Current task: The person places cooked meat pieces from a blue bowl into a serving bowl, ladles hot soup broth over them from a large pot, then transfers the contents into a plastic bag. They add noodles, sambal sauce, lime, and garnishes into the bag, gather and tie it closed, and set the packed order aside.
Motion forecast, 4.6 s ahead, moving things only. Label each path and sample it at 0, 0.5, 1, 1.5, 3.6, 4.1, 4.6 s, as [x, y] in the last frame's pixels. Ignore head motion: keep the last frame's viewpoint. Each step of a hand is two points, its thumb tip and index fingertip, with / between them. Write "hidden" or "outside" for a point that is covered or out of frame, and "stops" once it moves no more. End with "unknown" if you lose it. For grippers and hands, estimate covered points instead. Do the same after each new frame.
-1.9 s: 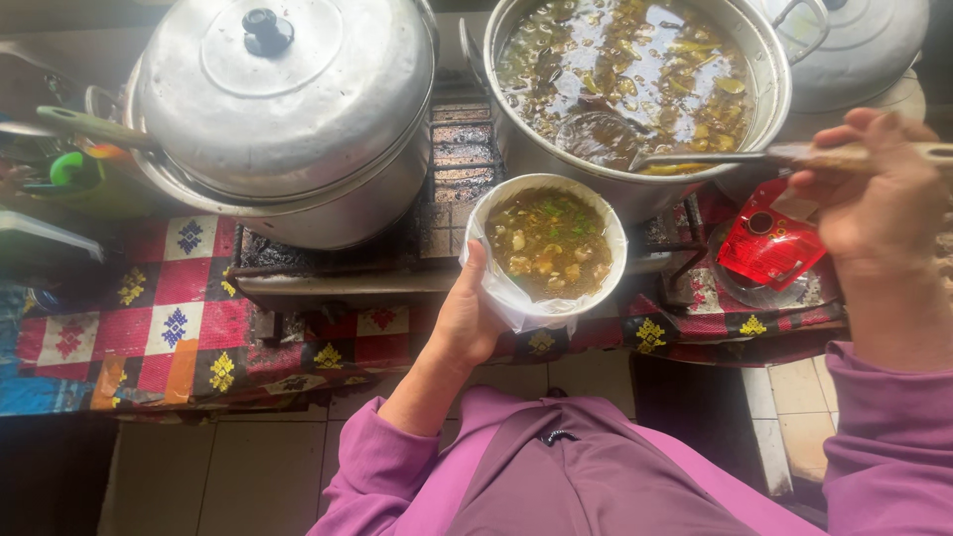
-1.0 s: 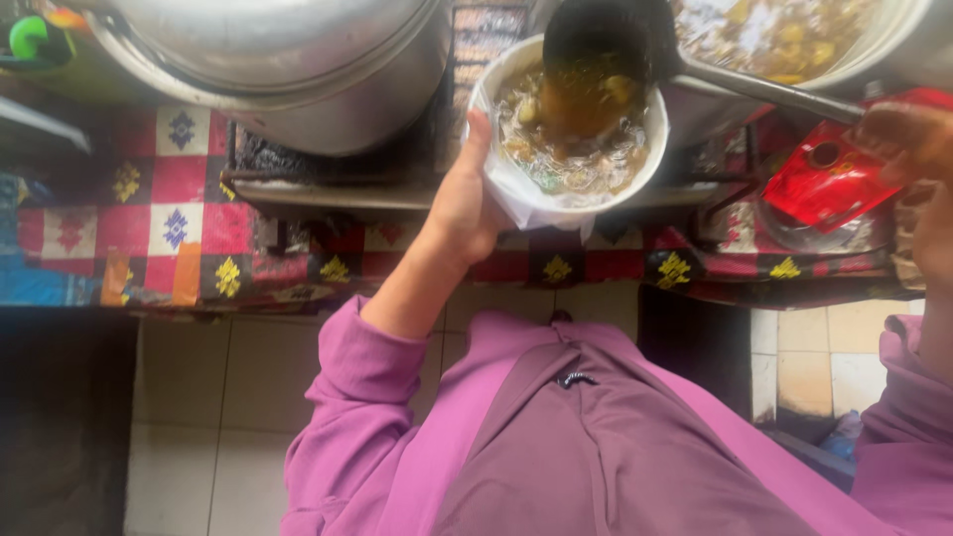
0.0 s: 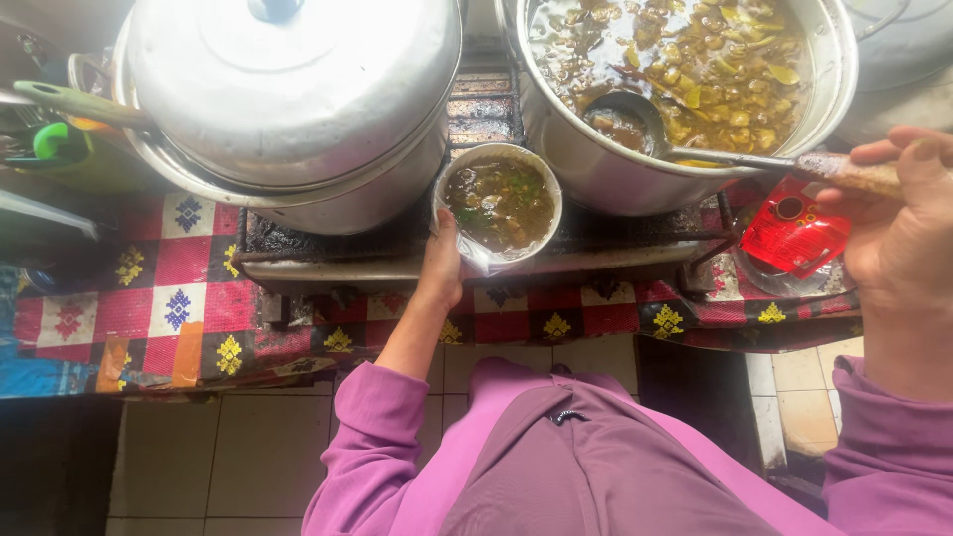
metal ladle with wooden handle: [744, 159] [775, 123] [713, 163] [628, 217] [716, 110] [634, 217] [693, 207]
left hand: [441, 205]/[459, 199] [461, 249]/[425, 214] [479, 258]/[486, 246] [481, 266]/[489, 253] [473, 268]/[471, 260] [473, 263]/[479, 256] [512, 202]/[516, 201]
right hand: [924, 172]/[900, 163] outside/[926, 126] unknown

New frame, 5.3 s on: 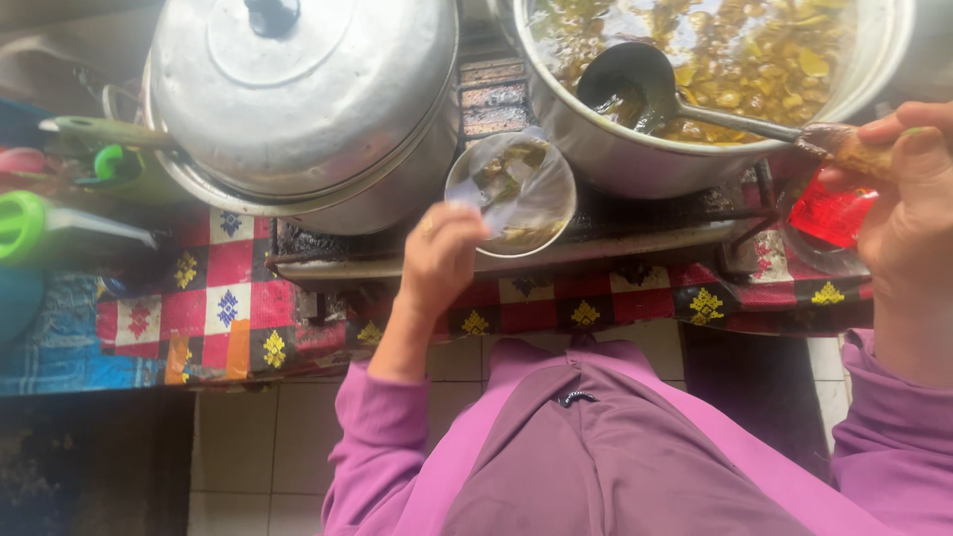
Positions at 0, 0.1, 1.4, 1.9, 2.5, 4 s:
clear plastic bag of soup: [509, 191] [507, 194] [509, 197] [506, 184] [522, 187] [451, 227]
metal ladle with wooden handle: [752, 127] [752, 121] [695, 139] [630, 220] [826, 102] [744, 133]
left hand: [473, 228]/[477, 230] [471, 257]/[477, 260] [506, 234]/[511, 226] [487, 221]/[499, 211] [510, 124]/[523, 101] [400, 237]/[391, 231]
right hand: [924, 159]/[897, 151] [930, 145]/[905, 137] [923, 84]/[876, 98] [688, 328]/[673, 312] [852, 154]/[839, 128] outside

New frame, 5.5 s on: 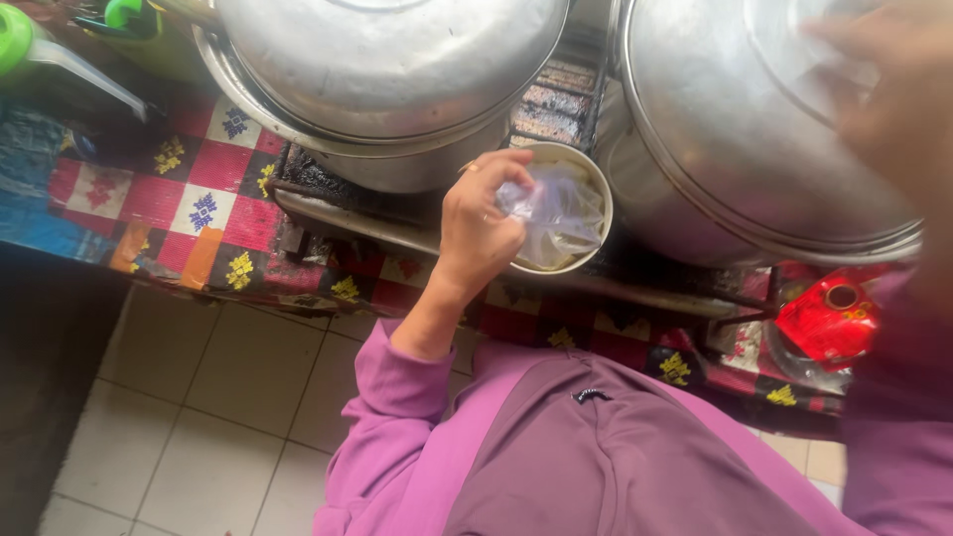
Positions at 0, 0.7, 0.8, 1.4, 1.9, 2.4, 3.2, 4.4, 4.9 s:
white serving bowl: [551, 208] [551, 208] [551, 208] [531, 217] [337, 354] [50, 416] outside outside outside
clear plastic bag of soup: [551, 208] [574, 216] [574, 210] [532, 243] [145, 486] outside outside outside outside
aluminium pot lid with black knob: [797, 104] [771, 153] [771, 153] [771, 153] hidden hidden hidden hidden hidden
left hand: [515, 204]/[524, 182] [570, 164]/[584, 139] [547, 179]/[549, 147] [530, 268]/[519, 237] [345, 406]/[348, 380] [101, 453]/[104, 431] outside outside outside
right hand: [806, 84]/[793, 45] [599, 187]/[607, 107] [617, 176]/[618, 89] [564, 166]/[552, 91] [152, 395]/[95, 312] outside outside outside outside

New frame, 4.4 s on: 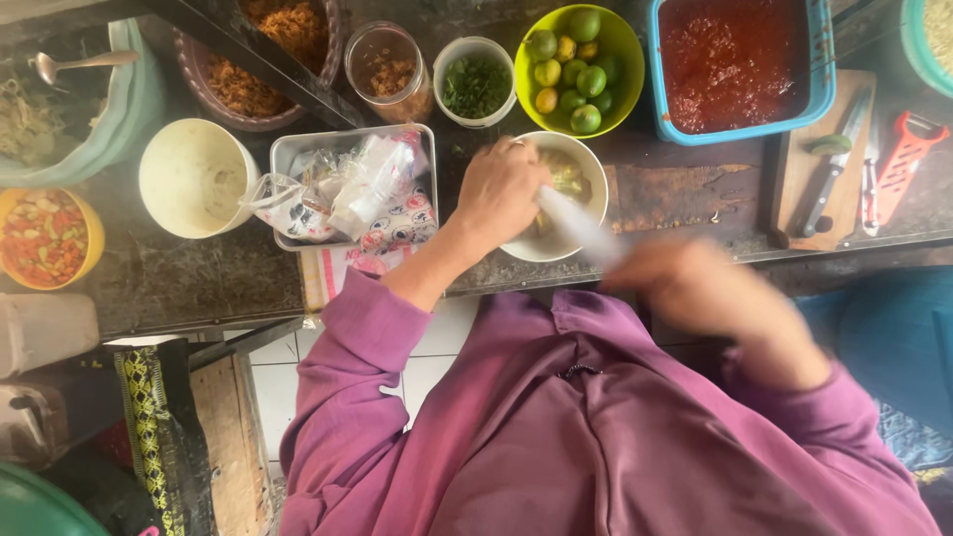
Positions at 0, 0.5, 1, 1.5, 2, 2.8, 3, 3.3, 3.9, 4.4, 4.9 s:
clear plastic bag of soup: [558, 197] [550, 198] [546, 198] [547, 178] [541, 193] [556, 209] [559, 208] [547, 205] stops
small empty clear plastic bag: hidden hidden hidden hidden hidden hidden hidden hidden [368, 192] [375, 199] [291, 261]
left hand: [537, 196]/[547, 184] [536, 205]/[543, 203] [532, 193]/[549, 188] [523, 183]/[524, 171] [529, 212]/[536, 182] [554, 215]/[563, 208] [548, 239]/[548, 210] [363, 233]/[362, 225] [371, 210]/[362, 208] [369, 215]/[354, 204] [226, 256]/[201, 261]
right hand: [648, 283]/[611, 276] [575, 234]/[553, 209] [562, 168]/[557, 146] [528, 214]/[524, 192] [551, 209]/[561, 151] [573, 181]/[562, 162] [576, 183]/[573, 158] [524, 213]/[507, 202] [404, 219]/[370, 183] [389, 202]/[370, 192] [391, 223]/[349, 158]

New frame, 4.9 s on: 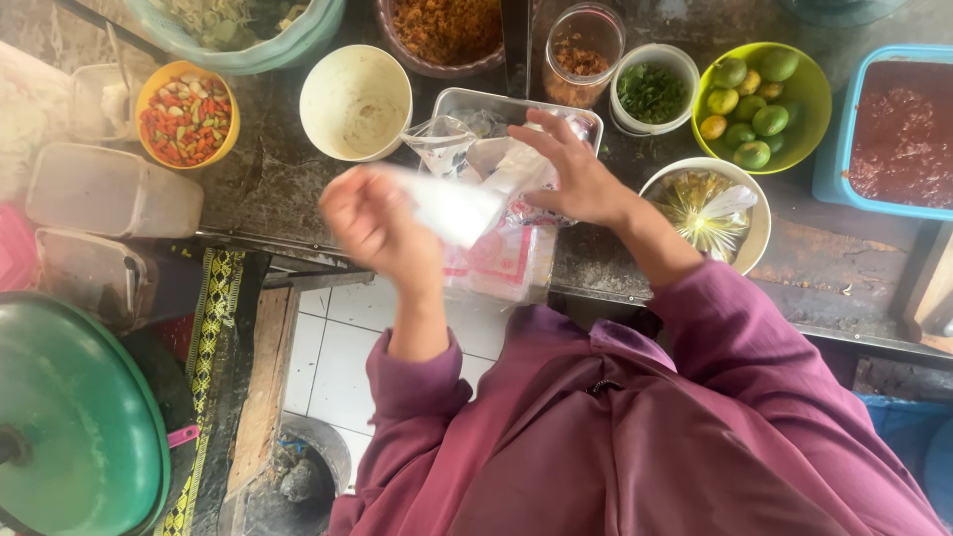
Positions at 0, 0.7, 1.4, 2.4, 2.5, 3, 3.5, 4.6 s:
small empty clear plastic bag: [444, 205] [539, 127] [786, 215] [823, 470] [799, 465] [744, 433] [742, 477] [765, 509]
left hand: [388, 182]/[367, 179] [458, 133]/[464, 104] [522, 116]/[509, 77] [761, 417]/[759, 414] [746, 427]/[744, 422] [675, 385]/[689, 363] [714, 470]/[705, 460] outside
right hand: [524, 203]/[508, 127] [635, 128]/[624, 83] [924, 219]/[940, 194] outside/[911, 523] outside/[915, 514] [832, 496]/[858, 471] [761, 515]/[789, 470] [750, 511]/[821, 509]

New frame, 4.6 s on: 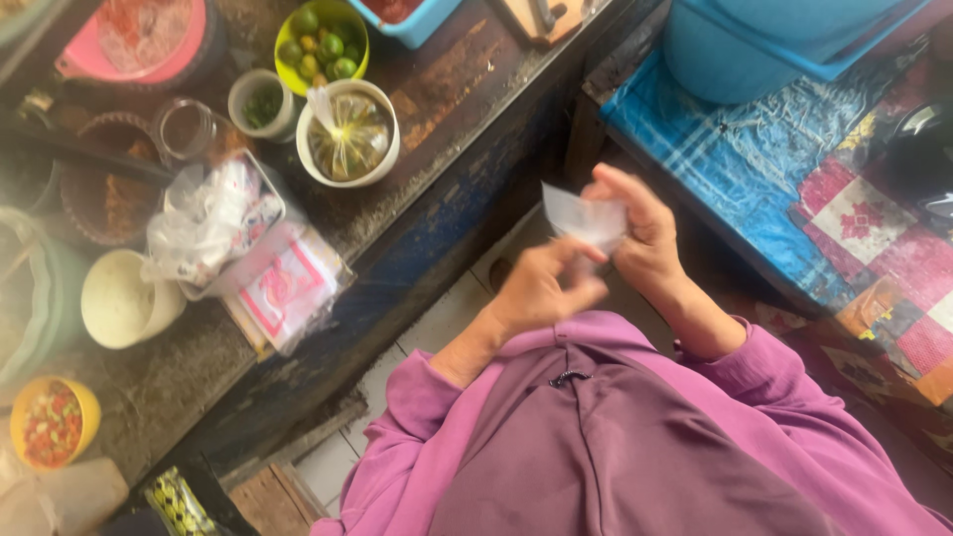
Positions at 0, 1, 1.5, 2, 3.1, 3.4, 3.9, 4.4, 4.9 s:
small empty clear plastic bag: [584, 220] [471, 183] [479, 173] [500, 117] [492, 125] [551, 104] [483, 120] [570, 98] [549, 100]
small wooden cutting board: [542, 18] outside outside [497, 41] [481, 40] [481, 40] [481, 40] [481, 40] [481, 92]
black-handled knife: [542, 13] outside outside [491, 43] [479, 39] [479, 39] [479, 39] [479, 39] [476, 80]
green lime piece: hidden outside outside [480, 54] [464, 51] [464, 51] [464, 51] [464, 51] [459, 95]
left hand: [588, 275]/[589, 254] [451, 177]/[462, 163] [471, 168]/[478, 154] [492, 106]/[495, 96] [480, 123]/[483, 110] [535, 98]/[544, 89] [470, 121]/[472, 109] [556, 88]/[568, 81] [542, 91]/[547, 82]
right hand: [595, 234]/[599, 179] [523, 49]/outside [525, 54]/outside [494, 147]/[507, 92] outside [540, 7]/outside outside outside outside

